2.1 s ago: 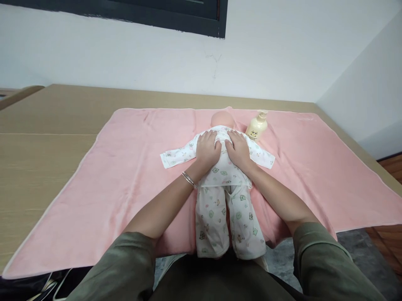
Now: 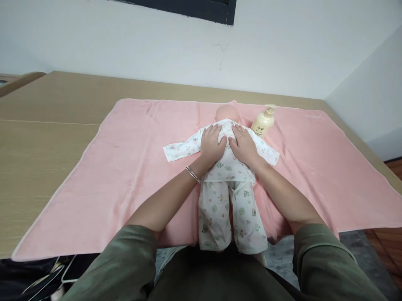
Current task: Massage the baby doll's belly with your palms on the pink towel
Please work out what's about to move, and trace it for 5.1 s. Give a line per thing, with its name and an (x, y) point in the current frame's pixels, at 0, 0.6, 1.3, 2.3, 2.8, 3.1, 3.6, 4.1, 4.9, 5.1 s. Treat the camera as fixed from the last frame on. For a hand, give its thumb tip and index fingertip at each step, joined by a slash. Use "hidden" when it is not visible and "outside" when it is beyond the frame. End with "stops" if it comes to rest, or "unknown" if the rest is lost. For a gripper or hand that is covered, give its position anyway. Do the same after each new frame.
left hand: (223, 137)/(223, 127) (223, 136)/(225, 129) (209, 128)/(214, 117) (225, 138)/(225, 128) (224, 136)/(223, 126) (224, 136)/(222, 128) (225, 137)/(223, 126) (225, 137)/(225, 127) (225, 137)/(226, 131) (225, 139)/(225, 128)
right hand: (230, 138)/(230, 127) (250, 120)/(238, 119) (243, 131)/(237, 124) (233, 137)/(233, 126) (232, 139)/(231, 127) (232, 139)/(231, 127) (232, 138)/(234, 128) (231, 137)/(233, 125) (231, 137)/(233, 126) (230, 141)/(233, 129)

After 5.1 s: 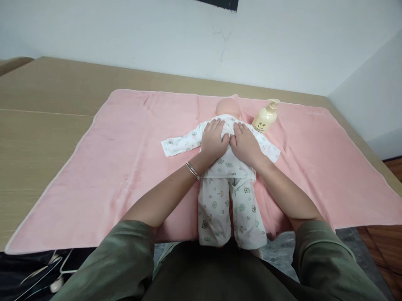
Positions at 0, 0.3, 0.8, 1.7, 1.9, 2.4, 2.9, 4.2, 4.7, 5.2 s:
left hand: (226, 134)/(226, 123) (224, 133)/(229, 127) (224, 132)/(228, 128) (225, 133)/(227, 124) (225, 132)/(226, 126) (224, 132)/(227, 124) (224, 132)/(227, 123) (225, 135)/(228, 133) (225, 134)/(229, 129) (225, 134)/(227, 132)

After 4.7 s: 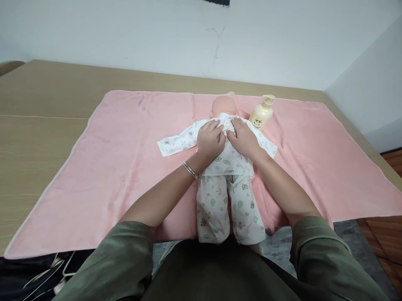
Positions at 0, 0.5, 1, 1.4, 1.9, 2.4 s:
left hand: (221, 132)/(225, 127) (221, 132)/(224, 130) (221, 132)/(223, 131) (220, 132)/(219, 120) (220, 132)/(218, 120) (218, 120)/(218, 118)
right hand: (228, 131)/(231, 120) (227, 133)/(230, 123) (227, 132)/(230, 120) (230, 132)/(229, 123) (229, 132)/(229, 120) (249, 122)/(243, 103)

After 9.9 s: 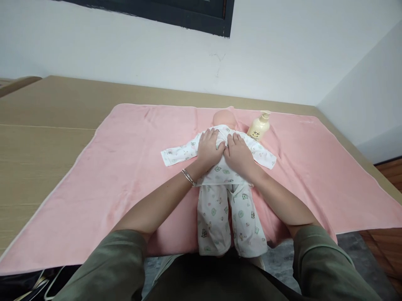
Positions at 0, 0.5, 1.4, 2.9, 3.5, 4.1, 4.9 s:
left hand: (222, 142)/(219, 131) (222, 143)/(219, 132) (223, 143)/(223, 137) (222, 140)/(222, 133) (224, 141)/(226, 138) (222, 140)/(221, 132) (222, 141)/(222, 139)

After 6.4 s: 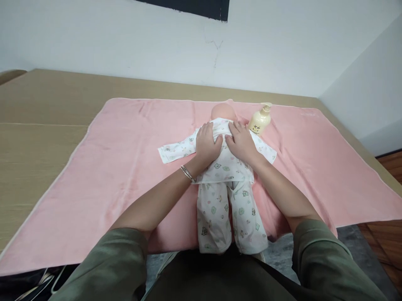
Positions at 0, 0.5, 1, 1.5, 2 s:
left hand: (219, 136)/(214, 124) (219, 136)/(217, 127) (228, 132)/(228, 126) (240, 94)/(251, 100) (222, 105)/(241, 107)
right hand: (227, 136)/(228, 123) (227, 134)/(227, 122) (251, 117)/(253, 97) (256, 109)/(253, 103) (256, 109)/(253, 104)

